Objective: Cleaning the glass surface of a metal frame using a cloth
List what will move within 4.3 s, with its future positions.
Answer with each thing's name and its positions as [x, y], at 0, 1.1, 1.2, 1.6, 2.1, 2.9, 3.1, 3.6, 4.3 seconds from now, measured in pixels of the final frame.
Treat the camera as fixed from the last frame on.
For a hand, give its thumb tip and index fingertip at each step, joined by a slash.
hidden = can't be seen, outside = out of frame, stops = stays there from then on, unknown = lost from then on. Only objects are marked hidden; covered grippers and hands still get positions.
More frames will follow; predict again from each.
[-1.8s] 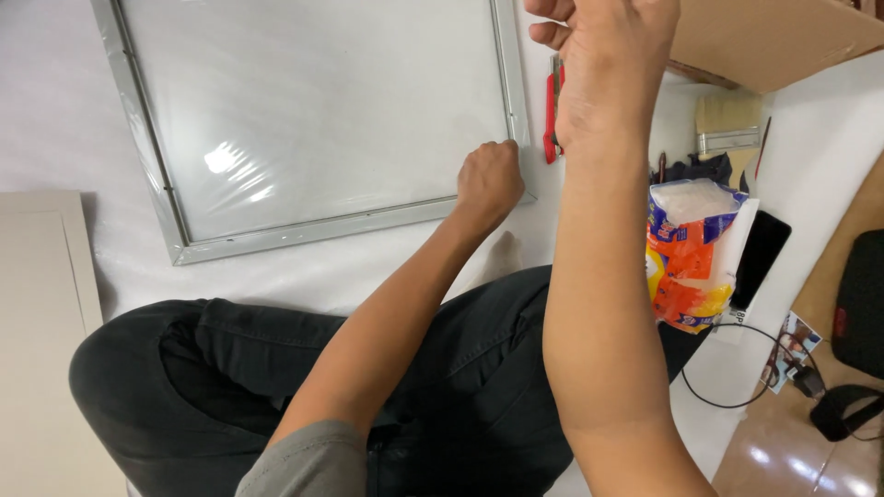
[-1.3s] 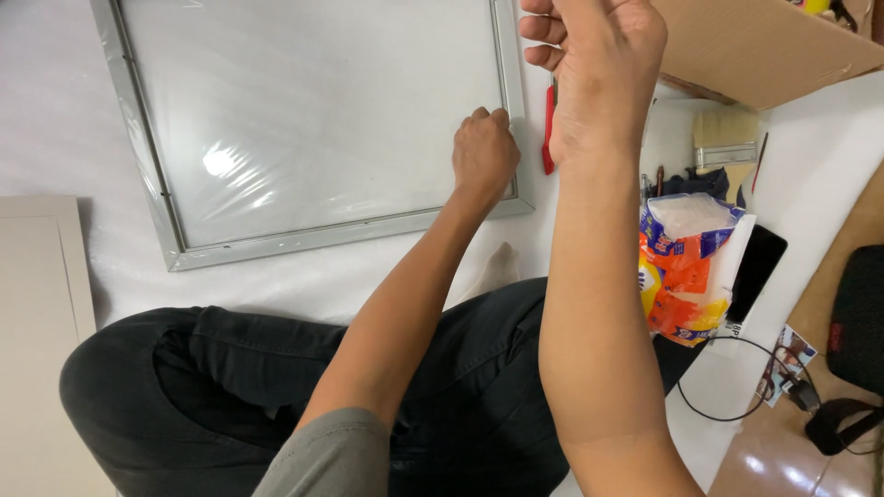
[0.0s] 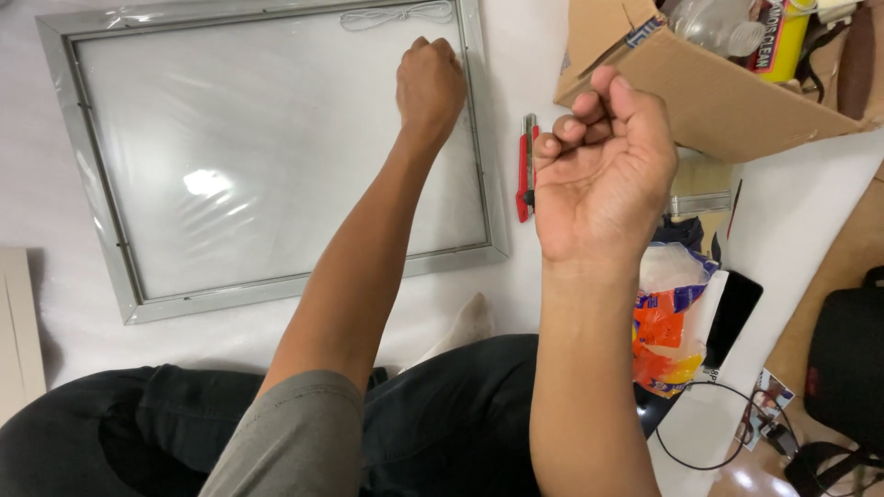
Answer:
small white cloth: [460, 59] outside outside [372, 8] [321, 12] [247, 37] [248, 26] [147, 41] [129, 58]
left hand: [443, 61]/[450, 64] outside outside [366, 10]/[358, 16] [314, 10]/[304, 18] [239, 34]/[236, 47] [241, 28]/[235, 38] [141, 41]/[146, 50] [119, 58]/[123, 69]
right hand: [627, 90]/[608, 77] [561, 81]/[538, 75] [555, 82]/[532, 75] [532, 84]/[509, 79] [512, 93]/[492, 87] [474, 102]/[456, 97] [467, 103]/[449, 99] [458, 109]/[444, 104] [447, 114]/[437, 109]

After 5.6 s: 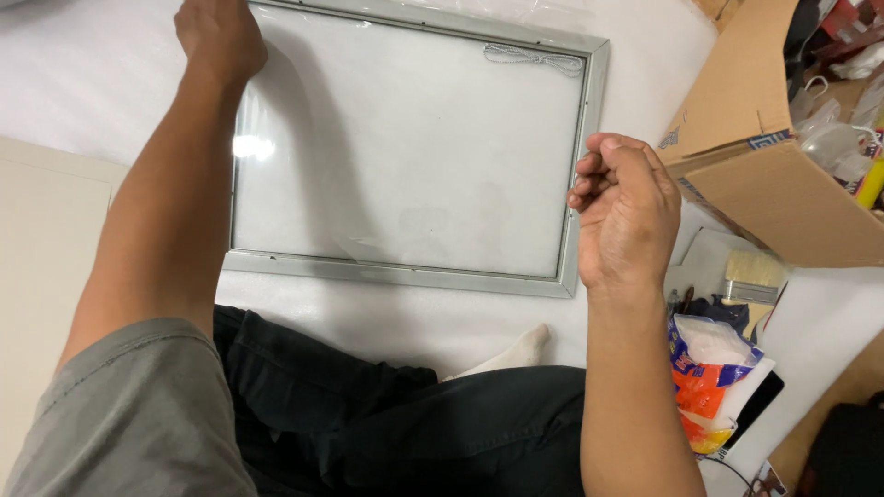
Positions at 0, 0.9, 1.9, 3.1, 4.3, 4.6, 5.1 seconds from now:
small white cloth: hidden [220, 29] [404, 176] [246, 1] [244, 143] [236, 234] [305, 34]
left hand: [239, 26]/[239, 23] [203, 21]/[211, 27] [397, 184]/[394, 175] [203, 146]/[213, 148] [218, 148]/[216, 117] [219, 141]/[221, 121] [219, 133]/[226, 124]
right hand: [614, 149]/[599, 144] [553, 162]/[540, 155] [411, 180]/[409, 181] outside [255, 145]/[244, 141] [250, 235]/[240, 235] [320, 35]/[309, 37]

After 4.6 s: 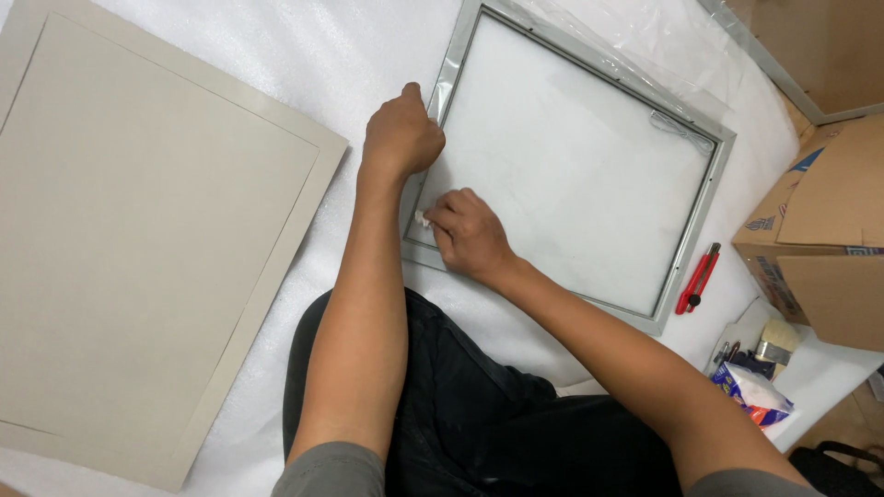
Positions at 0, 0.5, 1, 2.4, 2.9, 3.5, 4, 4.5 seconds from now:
small white cloth: [423, 218] [509, 62] [481, 171] [498, 261] [590, 75] [528, 256] [609, 94] [556, 245]
left hand: [420, 130]/[414, 111] [426, 124]/[421, 116] [432, 122]/[422, 117] [501, 154]/[489, 106] [526, 152]/[513, 145] [470, 92]/[458, 82] [423, 4]/[393, 36] [469, 96]/[441, 72]
right hand: [436, 222]/[426, 219] [522, 68]/[514, 67] [496, 177]/[485, 172] [512, 262]/[506, 264] [604, 84]/[596, 83] [542, 259]/[534, 258] [621, 104]/[611, 104] [571, 249]/[563, 249]

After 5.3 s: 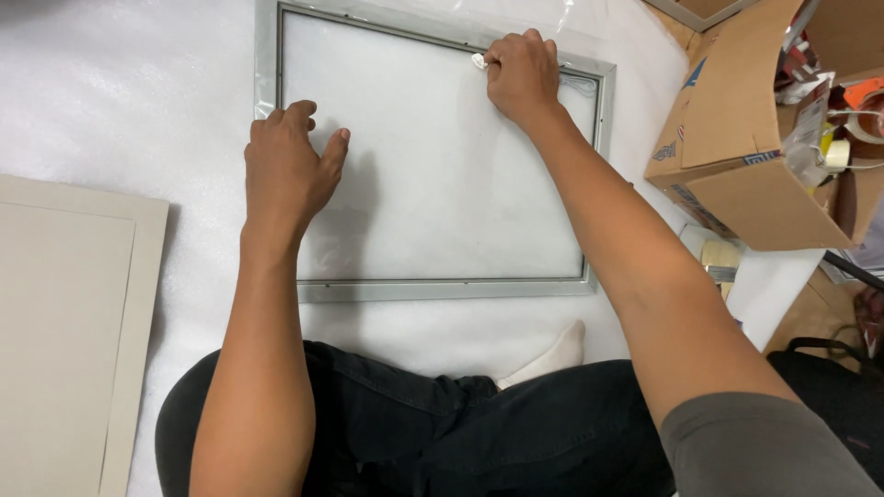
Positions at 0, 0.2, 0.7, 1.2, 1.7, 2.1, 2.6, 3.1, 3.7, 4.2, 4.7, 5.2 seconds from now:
small white cloth: [479, 61] [475, 146] [483, 214] [510, 91] [513, 267] [544, 84] [533, 263] [557, 219] [526, 218] [522, 221] [515, 223] [510, 225]
left hand: [339, 138]/[310, 113] [330, 136]/[301, 114] [327, 129]/[296, 110] [331, 127]/[301, 107] [324, 122]/[290, 102] [336, 119]/[303, 99] [334, 122]/[302, 95] [554, 245]/[542, 214] [529, 233]/[514, 205] [526, 241]/[507, 199] [521, 242]/[519, 203] [505, 233]/[502, 216]
right hand: [498, 66]/[488, 72] [490, 145]/[483, 155] [499, 216]/[497, 218] [528, 99]/[521, 106] [531, 263]/[524, 266] [557, 91]/[552, 91] [543, 258]/[542, 262] [565, 219]/[561, 210] [538, 219]/[533, 215] [534, 222]/[530, 218] stops

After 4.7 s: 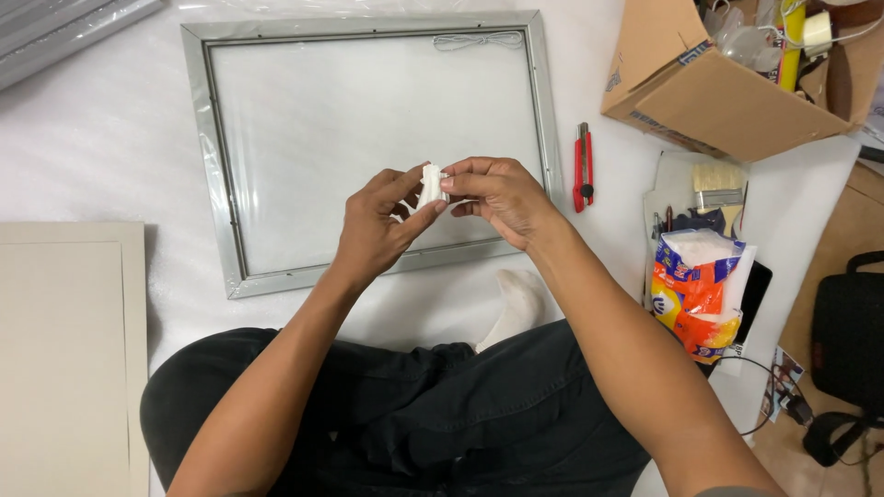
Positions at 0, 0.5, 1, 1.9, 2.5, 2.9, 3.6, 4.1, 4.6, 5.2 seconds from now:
small white cloth: [431, 186] [432, 189] [490, 220] [490, 58] [525, 216] [517, 54] [546, 149] hidden hidden [548, 228]
left hand: [440, 205]/[430, 166] [427, 199]/[424, 183] [483, 216]/[477, 218] [484, 62]/[483, 66] [522, 206]/[512, 213] [507, 55]/[502, 65] [539, 150]/[537, 156] [517, 178]/[515, 182] [504, 34]/[509, 40] [543, 223]/[541, 224]
right hand: [444, 183]/[442, 180] [452, 184]/[450, 176] [551, 125]/[539, 116] [525, 93]/[501, 101] [502, 121]/[478, 123] [525, 87]/[504, 93] [532, 104]/[504, 108] [517, 114]/[491, 114] [540, 93]/[514, 94] [538, 113]/[511, 115]

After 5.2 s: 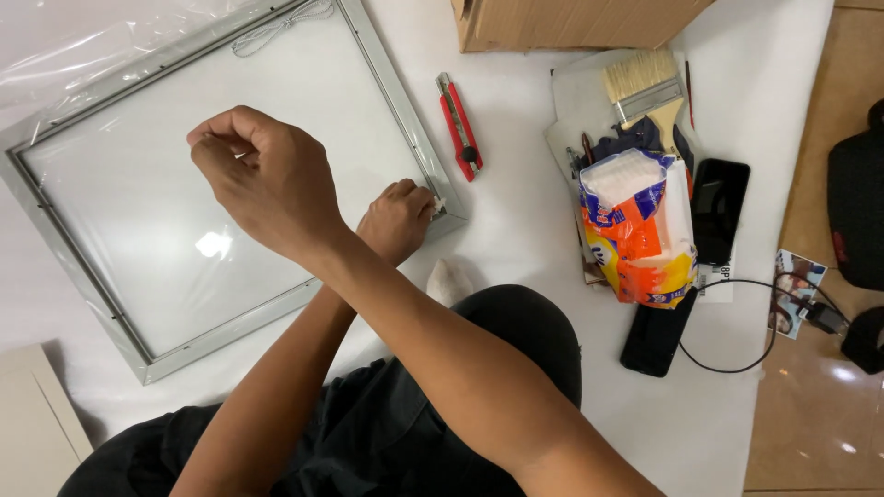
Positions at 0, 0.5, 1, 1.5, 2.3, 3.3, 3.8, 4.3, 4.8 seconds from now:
small white cloth: [437, 207] [385, 105] outside [344, 50] [333, 29] [323, 15] [314, 6] [329, 3] hidden
left hand: [427, 205]/[429, 205] [401, 150]/[400, 155] [318, 4]/[323, 2] [327, 44]/[345, 40] [318, 24]/[334, 25] [310, 20]/[313, 10] [309, 12]/[304, 3] outside/[320, 7] [341, 24]/[348, 29]
right hand: [202, 148]/[195, 155] [220, 150]/[218, 157] [224, 109]/[216, 115] [217, 110]/[211, 121] [212, 115]/[208, 122] [205, 119]/[202, 128] [195, 126]/[194, 133] [200, 129]/[198, 135] [206, 129]/[201, 137]

